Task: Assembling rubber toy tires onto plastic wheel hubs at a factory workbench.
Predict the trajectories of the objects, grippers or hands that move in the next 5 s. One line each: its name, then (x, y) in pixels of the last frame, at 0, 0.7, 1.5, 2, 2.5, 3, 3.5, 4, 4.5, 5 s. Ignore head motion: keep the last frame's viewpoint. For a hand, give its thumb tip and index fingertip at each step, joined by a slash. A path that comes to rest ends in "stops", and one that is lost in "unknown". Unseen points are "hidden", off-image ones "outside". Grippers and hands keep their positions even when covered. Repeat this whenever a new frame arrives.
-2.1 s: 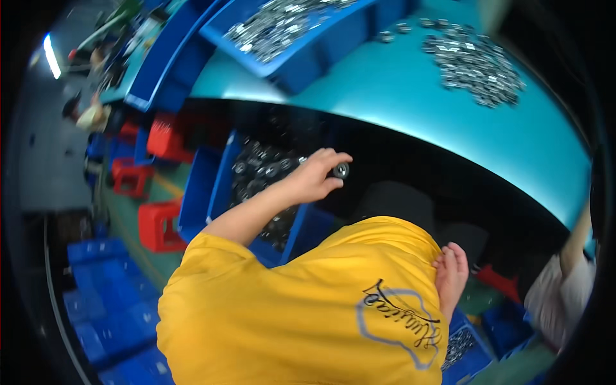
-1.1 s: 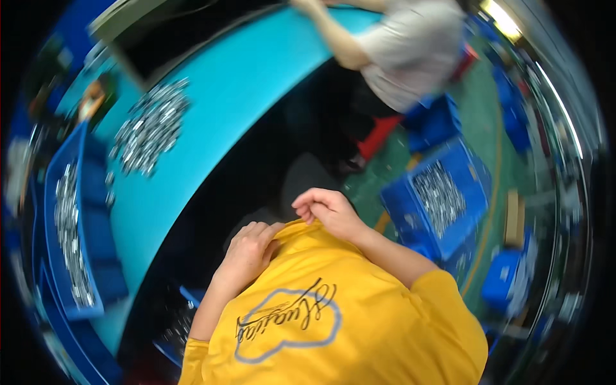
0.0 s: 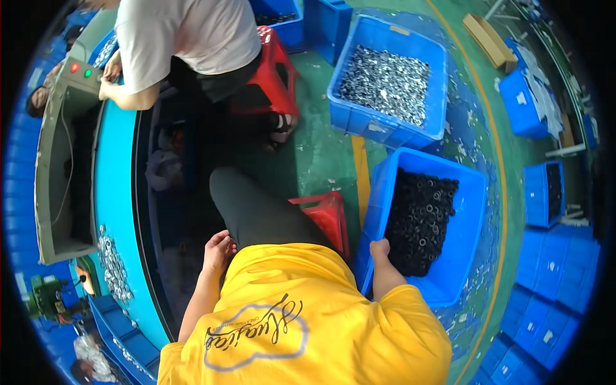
large blue crate of black tires: (422, 223) (417, 225) (403, 221) (408, 213) (408, 210) (407, 214) (406, 226) (399, 237) (344, 181) (289, 131)
left hand: (227, 237)/(229, 233) (226, 224)/(228, 219) (229, 231)/(232, 227) (234, 229)/(236, 226) (228, 232)/(229, 228) (220, 200)/(222, 194) (314, 174)/(341, 153) (402, 255)/(417, 220) (325, 274)/(319, 256) (282, 211)/(266, 192)
right hand: (374, 244)/(376, 240) (397, 260)/(393, 252) (359, 256)/(361, 248) (363, 236)/(365, 232) (371, 236)/(372, 232) (411, 252)/(408, 245) (427, 282)/(420, 269) (412, 324)/(407, 309) (395, 334)/(387, 321) (375, 246)/(348, 232)

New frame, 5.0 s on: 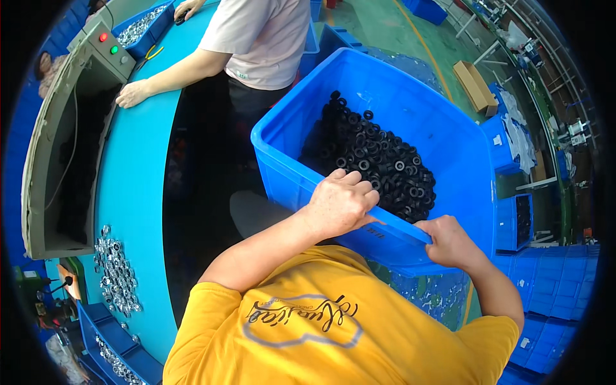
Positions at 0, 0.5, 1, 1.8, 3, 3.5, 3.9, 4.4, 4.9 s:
large blue crate of black tires: (377, 164) (371, 142) (375, 134) (370, 102) (367, 134) (370, 137) (373, 150) (360, 138) (359, 135)
left hand: (367, 220)/(363, 205) (378, 209)/(373, 194) (378, 203)/(373, 186) (383, 186)/(370, 164) (302, 217)/(315, 203) (293, 204)/(299, 200) (311, 216)/(319, 214) (320, 219)/(322, 215) (312, 219)/(318, 217)
right hand: (426, 243)/(408, 235) (429, 233)/(414, 218) (366, 107)/(365, 100) (355, 152)/(360, 150) (343, 164)/(354, 165) (344, 217)/(339, 195) (376, 242)/(357, 223) (390, 235)/(363, 220) (378, 215)/(361, 199)

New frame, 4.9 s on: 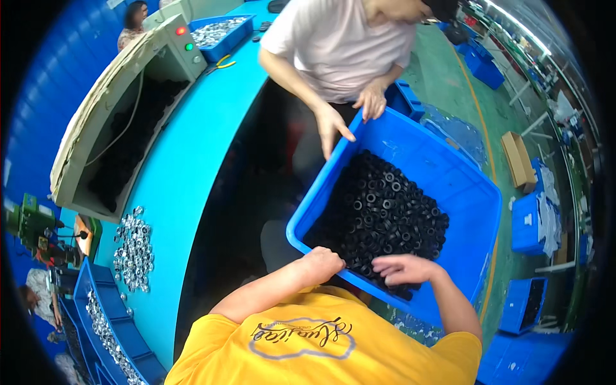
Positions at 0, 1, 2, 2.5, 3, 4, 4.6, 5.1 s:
large blue crate of black tires: (393, 212) (395, 204) (408, 199) (392, 200) (378, 201) (378, 201) (386, 216) (382, 213)
small blue plastic bin: (405, 100) (405, 100) (405, 100) (405, 100) (405, 100) (405, 100) (405, 100) (455, 256)
left hand: (329, 271)/(335, 269) (331, 270)/(340, 262) (329, 269)/(336, 264) (327, 272)/(336, 261) (343, 212)/(326, 206) (379, 212)/(389, 193) (306, 193)/(307, 186) (312, 201)/(310, 191)
right hand: (387, 283)/(378, 264) (385, 226)/(401, 225) (381, 231)/(379, 233) (381, 227)/(381, 234) (381, 230)/(367, 236) (420, 259)/(413, 247) (383, 306)/(389, 305) (432, 294)/(445, 292)

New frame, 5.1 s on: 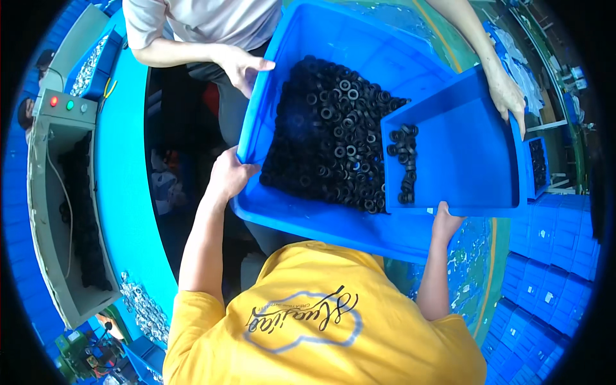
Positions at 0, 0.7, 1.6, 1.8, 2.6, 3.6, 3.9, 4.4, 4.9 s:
large blue crate of black tires: (346, 135) (336, 150) (404, 191) (379, 205) (345, 197) (290, 214) (269, 218) (266, 246) (275, 271)
small blue plastic bin: (452, 149) (430, 147) (451, 162) (453, 162) (447, 154) (423, 228) (351, 291) (274, 325) (102, 269)
left hand: (256, 168)/(249, 157) (259, 218)/(257, 155) (381, 315)/(409, 223) (349, 318)/(370, 242) (301, 296)/(305, 230) (226, 286)/(215, 233) (207, 266)/(200, 228) (213, 273)/(208, 244) (213, 291)/(210, 267)
right hand: (444, 200)/(457, 193) (414, 195)/(425, 189) (423, 203)/(426, 204) (427, 204)/(427, 201) (428, 205)/(424, 203) (478, 258)/(463, 243) (444, 305)/(435, 281) (371, 324)/(357, 303) (250, 330)/(238, 289)

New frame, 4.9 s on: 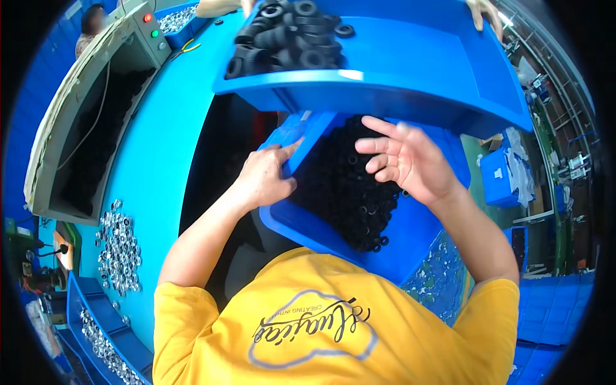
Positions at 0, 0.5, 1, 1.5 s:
large blue crate of black tires: (356, 188) (379, 153) (380, 141) (382, 143)
left hand: (289, 181)/(304, 143) (287, 162)/(292, 138) (294, 158)/(296, 146) (300, 158)/(302, 144)
right hand: (401, 124)/(366, 122) (380, 199)/(382, 194) (356, 180)/(371, 175) (383, 157)/(398, 153)

